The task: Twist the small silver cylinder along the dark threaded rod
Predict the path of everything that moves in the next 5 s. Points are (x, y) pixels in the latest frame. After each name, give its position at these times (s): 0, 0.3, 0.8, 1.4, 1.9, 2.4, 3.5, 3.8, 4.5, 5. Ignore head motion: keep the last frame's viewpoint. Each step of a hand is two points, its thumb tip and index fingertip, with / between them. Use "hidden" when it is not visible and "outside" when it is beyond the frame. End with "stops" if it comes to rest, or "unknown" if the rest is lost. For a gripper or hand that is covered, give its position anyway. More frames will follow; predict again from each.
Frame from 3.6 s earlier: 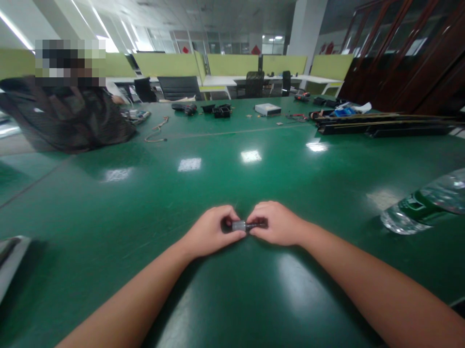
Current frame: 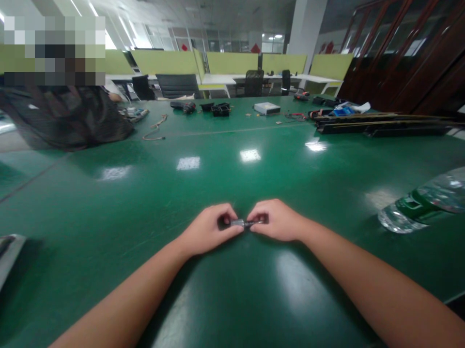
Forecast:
right hand: (253, 229)/(248, 225) (251, 230)/(246, 227) (250, 231)/(246, 228) (253, 231)/(250, 229) (257, 231)/(256, 228) (262, 230)/(261, 228) (250, 230)/(250, 226) (256, 229)/(247, 223) (250, 230)/(247, 228) (252, 230)/(250, 228)

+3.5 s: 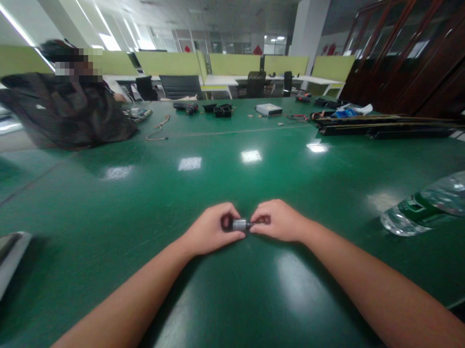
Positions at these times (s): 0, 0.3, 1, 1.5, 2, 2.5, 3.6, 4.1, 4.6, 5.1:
right hand: (252, 231)/(251, 226) (258, 229)/(248, 223) (252, 231)/(248, 229) (254, 231)/(251, 228) (256, 232)/(255, 228) (260, 231)/(258, 228) (269, 227)/(268, 223) (261, 227)/(253, 222) (255, 229)/(250, 226) (250, 231)/(247, 228)

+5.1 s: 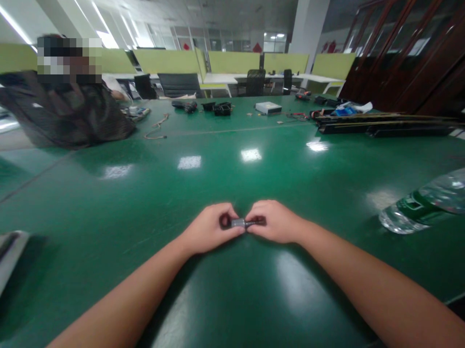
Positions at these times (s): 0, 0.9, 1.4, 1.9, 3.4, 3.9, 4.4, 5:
right hand: (249, 230)/(246, 227) (256, 230)/(253, 227) (271, 221)/(268, 218) (257, 228)/(251, 224) (254, 229)/(251, 227) (260, 227)/(257, 225) (269, 223)/(266, 219) (255, 228)/(252, 224)

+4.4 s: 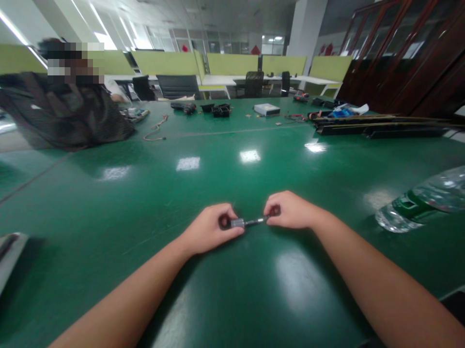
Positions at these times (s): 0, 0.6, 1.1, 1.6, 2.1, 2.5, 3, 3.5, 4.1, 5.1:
right hand: (268, 223)/(265, 219) (255, 228)/(251, 224) (254, 231)/(248, 226) (254, 230)/(248, 227) (254, 230)/(249, 227) (256, 229)/(251, 227) (260, 228)/(255, 226) (260, 227)/(257, 224) (269, 219)/(266, 216) (254, 227)/(248, 224)

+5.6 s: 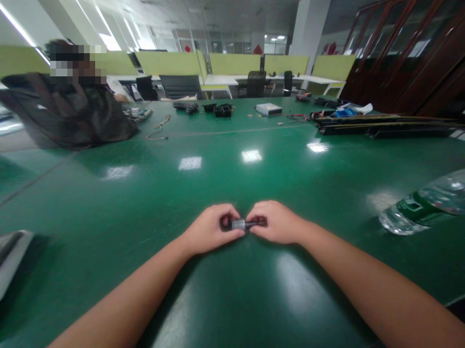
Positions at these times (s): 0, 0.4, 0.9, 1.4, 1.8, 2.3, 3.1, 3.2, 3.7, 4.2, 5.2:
right hand: (253, 230)/(248, 226) (252, 230)/(248, 226) (252, 230)/(248, 227) (252, 230)/(248, 226) (252, 230)/(249, 227) (258, 229)/(254, 227) (270, 224)/(267, 221) (268, 225)/(266, 222) (257, 230)/(249, 225) (255, 230)/(249, 227) (252, 231)/(248, 228)

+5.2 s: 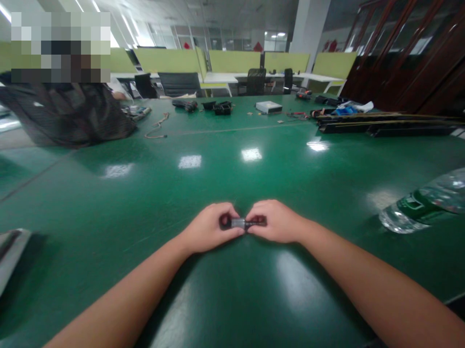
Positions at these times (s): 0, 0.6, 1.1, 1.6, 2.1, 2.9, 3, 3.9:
right hand: (251, 230)/(247, 226) (254, 230)/(250, 227) (256, 232)/(254, 227) (256, 231)/(255, 227) (274, 226)/(272, 223) (254, 229)/(246, 221) (255, 228)/(247, 222) (250, 228)/(248, 224)

